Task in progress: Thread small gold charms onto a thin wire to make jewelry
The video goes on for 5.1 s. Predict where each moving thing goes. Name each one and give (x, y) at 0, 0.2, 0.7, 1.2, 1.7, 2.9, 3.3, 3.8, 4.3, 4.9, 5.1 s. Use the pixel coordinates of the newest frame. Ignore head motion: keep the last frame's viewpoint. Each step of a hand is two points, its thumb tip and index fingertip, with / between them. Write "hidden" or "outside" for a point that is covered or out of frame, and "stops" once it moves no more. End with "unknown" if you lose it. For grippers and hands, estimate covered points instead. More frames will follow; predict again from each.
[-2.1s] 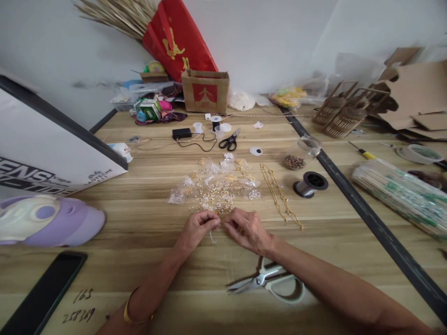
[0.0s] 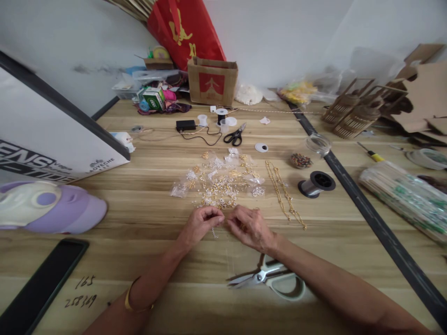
thin wire strung with gold beads: (226, 221) (226, 221) (227, 221) (227, 220) (226, 221) (226, 220) (226, 219) (231, 212) (241, 216) (253, 210) (254, 208)
right hand: (230, 222)/(231, 225) (230, 222)/(231, 225) (230, 222)/(231, 224) (229, 222)/(230, 225) (229, 222)/(230, 225) (229, 221)/(227, 223) (228, 222)/(226, 222) (237, 214)/(231, 213) (248, 204)/(237, 206) (225, 229)/(224, 215) (227, 225)/(225, 221)

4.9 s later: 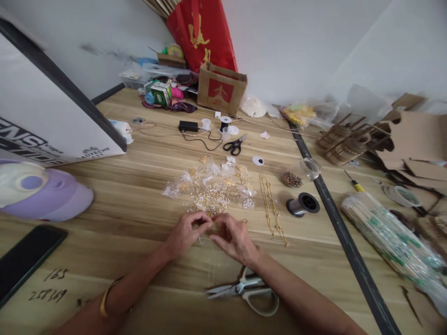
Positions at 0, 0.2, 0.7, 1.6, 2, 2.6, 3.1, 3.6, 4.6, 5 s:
thin wire strung with gold beads: (242, 221) (243, 220) (243, 220) (237, 215) (237, 215) (220, 216) (232, 215) (232, 216) (231, 218) (234, 220)
left hand: (212, 223)/(212, 227) (211, 223)/(211, 228) (212, 223)/(211, 228) (209, 222)/(209, 227) (209, 220)/(208, 226) (204, 210)/(204, 214) (207, 209)/(210, 212) (209, 210)/(209, 214) (206, 209)/(207, 211) (210, 213)/(209, 215)
right hand: (212, 237)/(214, 223) (215, 233)/(213, 229) (217, 230)/(213, 228) (215, 231)/(211, 225) (215, 228)/(210, 225) (222, 218)/(218, 220) (232, 210)/(229, 214) (232, 211)/(230, 216) (230, 209)/(229, 212) (234, 205)/(233, 208)

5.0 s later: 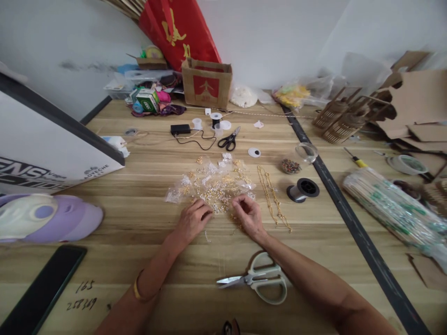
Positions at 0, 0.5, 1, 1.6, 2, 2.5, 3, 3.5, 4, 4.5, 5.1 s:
thin wire strung with gold beads: (235, 217) (237, 218) (236, 217) (237, 221) (235, 221) (232, 216) (231, 216) (231, 215) (227, 213) (224, 214) (222, 217)
left hand: (213, 213)/(212, 214) (212, 214)/(211, 217) (210, 212)/(211, 214) (211, 211)/(212, 214) (209, 210)/(210, 211) (210, 210)/(212, 211) (212, 211)/(213, 213) (213, 210)/(213, 213) (214, 212)/(214, 212) (218, 217)/(216, 216) (223, 219)/(219, 219)
right hand: (233, 203)/(233, 206) (238, 198)/(239, 203) (237, 201)/(238, 206) (238, 204)/(238, 208) (236, 205)/(236, 210) (230, 214)/(230, 217) (229, 213)/(230, 216) (229, 212)/(230, 216) (229, 214)/(228, 217) (227, 216)/(226, 218) (224, 218)/(222, 219)

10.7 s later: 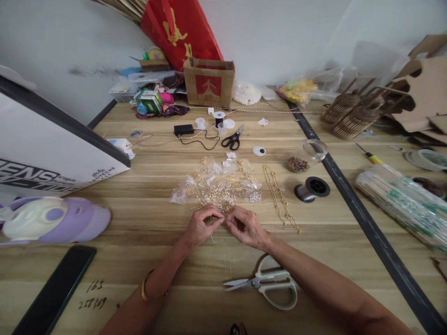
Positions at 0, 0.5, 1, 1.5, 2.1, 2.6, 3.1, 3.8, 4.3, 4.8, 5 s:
thin wire strung with gold beads: (226, 220) (226, 220) (226, 220) (226, 220) (230, 217) (242, 225) (246, 228) (242, 224) stops
left hand: (225, 219)/(224, 222) (226, 221)/(226, 224) (226, 221)/(226, 224) (225, 219)/(225, 224) (224, 219)/(222, 226) (221, 219)/(221, 226) (223, 224)/(219, 230) (219, 219)/(217, 226) (218, 218)/(216, 224) (212, 211)/(210, 218) (212, 211)/(210, 218)
right hand: (228, 223)/(228, 226) (228, 224)/(228, 225) (229, 223)/(229, 225) (227, 223)/(228, 226) (231, 217)/(232, 222) (248, 204)/(242, 215) (248, 197)/(245, 206) (246, 221)/(246, 225) (246, 223)/(247, 228) (248, 226)/(252, 232) (250, 225)/(254, 233)

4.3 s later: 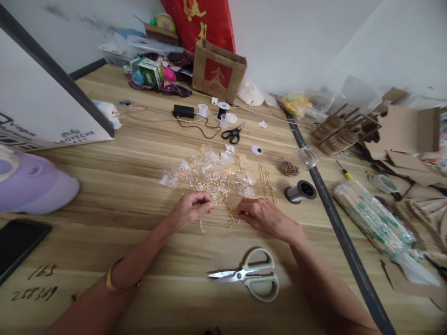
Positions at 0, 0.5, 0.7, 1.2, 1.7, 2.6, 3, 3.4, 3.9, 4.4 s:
thin wire strung with gold beads: (233, 215) (233, 215) (233, 215) (232, 216) (232, 218) (233, 228) (227, 223) (225, 220) stops
left hand: (214, 204)/(211, 211) (209, 196)/(206, 204) (209, 196)/(206, 203) (210, 197)/(207, 205) (212, 198)/(208, 206) (217, 205)/(216, 208) (217, 204)/(215, 210) (215, 204)/(213, 210) stops
right hand: (240, 214)/(241, 219) (242, 217)/(246, 224) (244, 216)/(246, 225) (243, 222)/(245, 230) (239, 233)/(242, 238) (214, 218)/(214, 201) (216, 210)/(218, 205) (219, 208)/(218, 210) stops

